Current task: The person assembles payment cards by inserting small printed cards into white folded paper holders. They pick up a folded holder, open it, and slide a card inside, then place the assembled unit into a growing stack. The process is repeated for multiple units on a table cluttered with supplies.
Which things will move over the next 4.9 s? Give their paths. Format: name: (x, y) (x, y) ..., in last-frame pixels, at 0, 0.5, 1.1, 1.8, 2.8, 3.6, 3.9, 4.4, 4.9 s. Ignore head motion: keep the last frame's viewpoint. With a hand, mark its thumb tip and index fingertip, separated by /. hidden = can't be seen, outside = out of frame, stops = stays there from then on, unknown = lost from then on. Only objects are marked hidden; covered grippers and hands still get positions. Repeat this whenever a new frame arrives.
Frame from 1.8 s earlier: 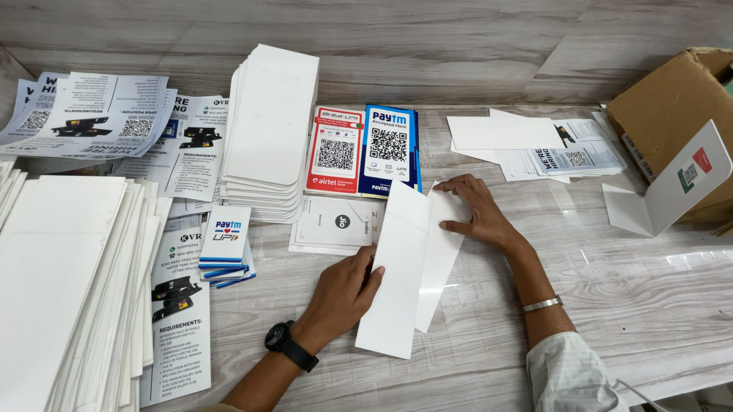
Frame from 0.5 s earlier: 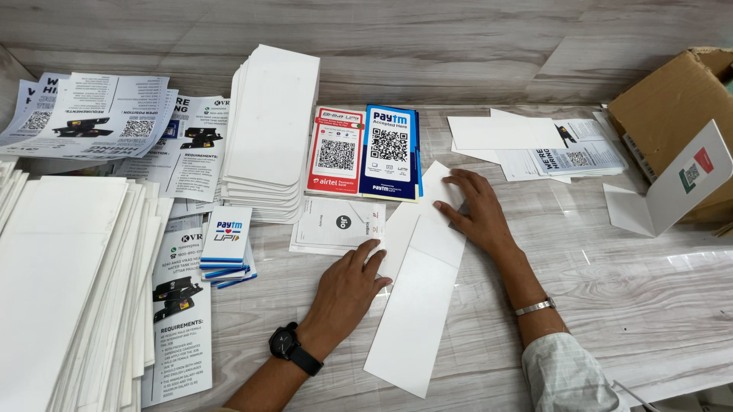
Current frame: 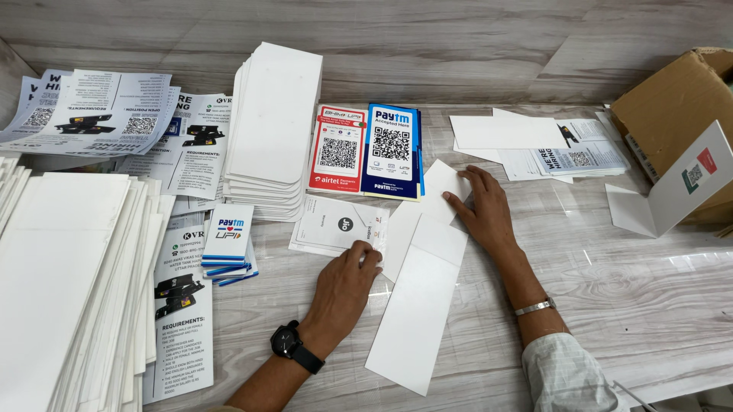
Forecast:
white folded card holder: (417, 301) (416, 301) (412, 286) (407, 272) (412, 271) (417, 273) (415, 275) (416, 274) (403, 248)
white folded card holder: (419, 215) (419, 215) (423, 210) (418, 197) (423, 195) (428, 192) (426, 194) (420, 185) (401, 170)
stack of blue Paytm QR cards: (392, 150) (392, 150) (392, 150) (392, 150) (392, 150) (392, 150) (392, 150) (385, 137) (366, 140)
left hand: (380, 270)/(375, 259) (404, 301)/(391, 259) (391, 279)/(383, 254) (366, 272)/(377, 249) (368, 267)/(387, 255) (380, 270)/(390, 252) (384, 269)/(389, 252) (399, 284)/(388, 247) (384, 264)/(372, 234)
right hand: (446, 195)/(462, 174) (447, 196)/(459, 177) (471, 178)/(473, 166) (431, 205)/(435, 187) (444, 201)/(448, 190) (449, 198)/(447, 189) (447, 199)/(444, 193) (467, 195)/(441, 180) (435, 224)/(427, 192)

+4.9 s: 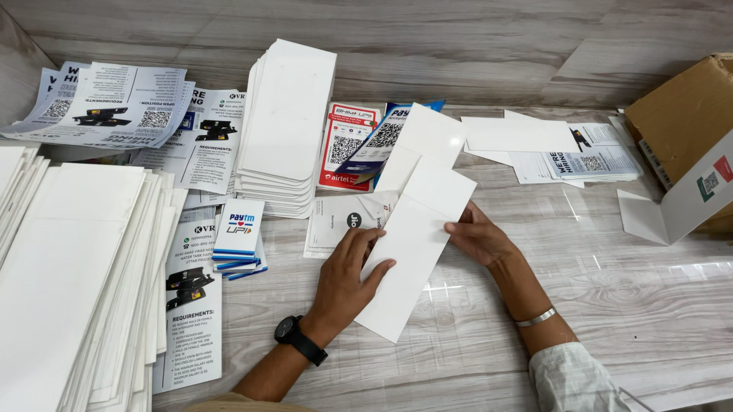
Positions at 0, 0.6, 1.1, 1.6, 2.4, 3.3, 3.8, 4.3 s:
white folded card holder: (413, 248) (427, 224) (418, 258) (438, 215) (421, 252) (502, 222) (487, 231) (55, 228)
white folded card holder: (412, 172) (429, 165) (418, 168) (461, 180) (429, 202) (536, 178) hidden hidden
bunch of white Jio cards: (348, 224) (357, 215) (351, 219) (410, 151) (359, 194) (373, 225) (359, 231) (359, 231)
stack of blue Paytm QR cards: (384, 140) (370, 147) (387, 152) stops
left hand: (394, 264)/(383, 234) (395, 253)/(348, 209) (410, 275)/(385, 231) (403, 262)/(378, 229) (372, 236)/(367, 230) (365, 247)/(363, 241) (449, 331)/(389, 244) (154, 318)/outside
right hand: (445, 227)/(438, 195) (448, 196)/(445, 192) (420, 222)/(420, 206) (460, 188)/(462, 180) (425, 220)/(424, 201) (506, 222)/(522, 204) (449, 274)/(451, 252) (342, 284)/(355, 235)

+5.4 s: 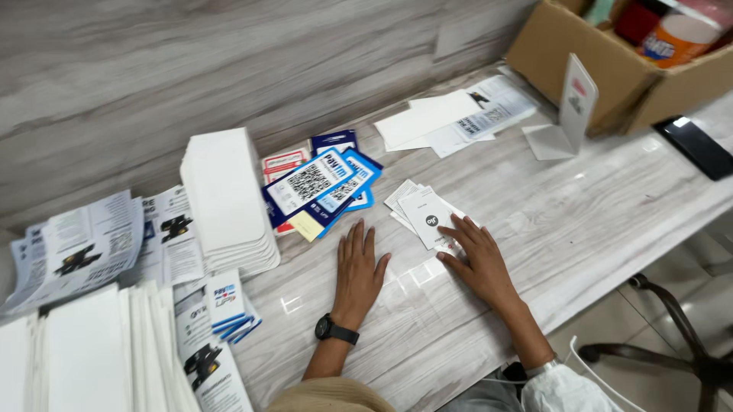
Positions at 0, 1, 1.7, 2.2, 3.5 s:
bunch of white Jio cards: (427, 215) (466, 182) (476, 181) (544, 142) (538, 155)
stack of blue Paytm QR cards: (314, 188) (314, 188) (314, 188) (314, 188) (338, 194)
left hand: (389, 252)/(371, 227) (387, 253)/(373, 229) (388, 252)/(373, 228) (388, 253)/(374, 229) (372, 252)/(369, 228)
right hand: (438, 257)/(443, 229) (465, 217)/(491, 179) (465, 219)/(502, 193) (522, 174)/(578, 139) (332, 212)/(334, 184)

